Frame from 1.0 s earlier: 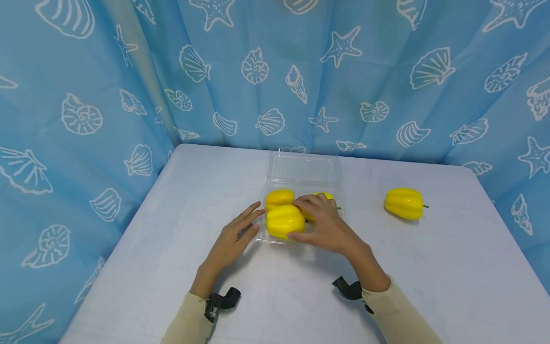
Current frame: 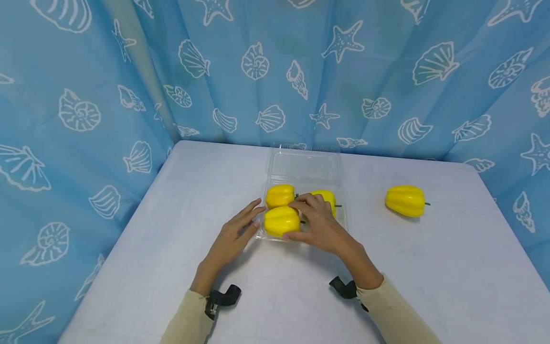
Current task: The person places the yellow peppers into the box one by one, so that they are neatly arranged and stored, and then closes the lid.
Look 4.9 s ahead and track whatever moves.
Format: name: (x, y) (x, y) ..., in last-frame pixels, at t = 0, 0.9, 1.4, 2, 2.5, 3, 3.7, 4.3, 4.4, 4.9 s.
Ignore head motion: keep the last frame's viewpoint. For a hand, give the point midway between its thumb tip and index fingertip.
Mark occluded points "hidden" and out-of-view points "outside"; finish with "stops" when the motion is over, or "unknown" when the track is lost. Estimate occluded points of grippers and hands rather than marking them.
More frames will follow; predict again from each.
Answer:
right hand: (290, 220) (291, 219) (295, 216) (325, 197) (346, 191) (367, 186) (396, 186) (408, 188) (409, 188) (411, 191)

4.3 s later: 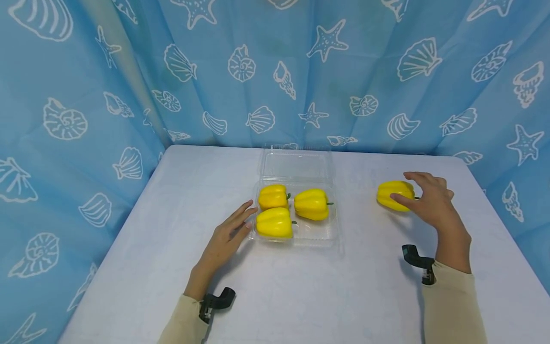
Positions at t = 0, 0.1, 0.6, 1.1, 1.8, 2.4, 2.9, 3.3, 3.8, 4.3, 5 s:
yellow bell pepper: (396, 196) (396, 196) (396, 196) (397, 195) (396, 195) (389, 191) (386, 190) (383, 189) (379, 189) (374, 189) (370, 190)
right hand: (397, 183) (398, 183) (400, 186) (401, 189) (400, 188) (392, 185) (390, 184) (388, 183) (384, 184) (380, 186) (375, 187)

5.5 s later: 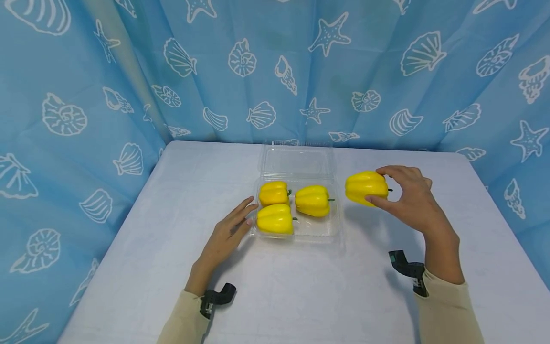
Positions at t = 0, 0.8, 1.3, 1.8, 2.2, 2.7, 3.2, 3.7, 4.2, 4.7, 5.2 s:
yellow bell pepper: (367, 188) (360, 190) (356, 192) (350, 194) (346, 197) (341, 198) (336, 201) (329, 204) (324, 208) (315, 214) (314, 218)
right hand: (372, 185) (366, 188) (361, 189) (355, 192) (350, 193) (346, 195) (341, 198) (335, 201) (329, 204) (321, 210) (319, 213)

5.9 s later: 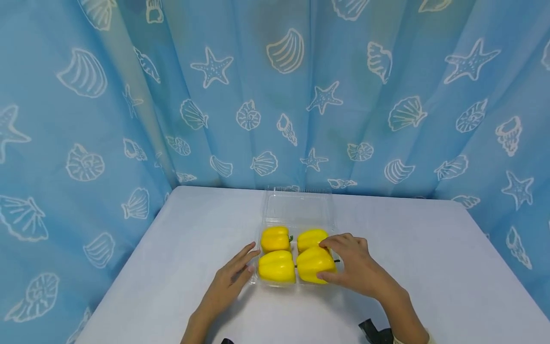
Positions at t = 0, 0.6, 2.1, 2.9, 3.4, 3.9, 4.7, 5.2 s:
right hand: (319, 257) (320, 259) (320, 258) (320, 261) (321, 263) (321, 263) (329, 242) (327, 239)

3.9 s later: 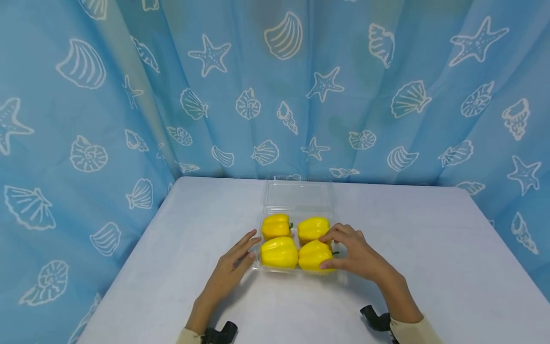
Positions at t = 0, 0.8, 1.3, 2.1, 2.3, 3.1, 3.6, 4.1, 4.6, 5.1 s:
right hand: (322, 252) (329, 231) (328, 228) (322, 246) (324, 246) (327, 240) (339, 220) (347, 206) (341, 199) (335, 197)

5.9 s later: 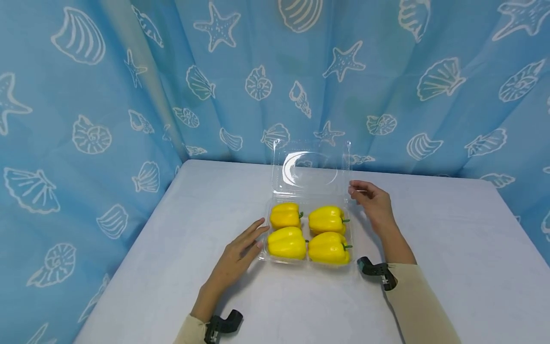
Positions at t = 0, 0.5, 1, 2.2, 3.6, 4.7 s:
clear plastic clamshell box: (308, 209) (308, 206) (310, 207) (311, 219) (309, 234) (309, 234)
right hand: (352, 185) (353, 186) (356, 189) (362, 199) (359, 221) (356, 268)

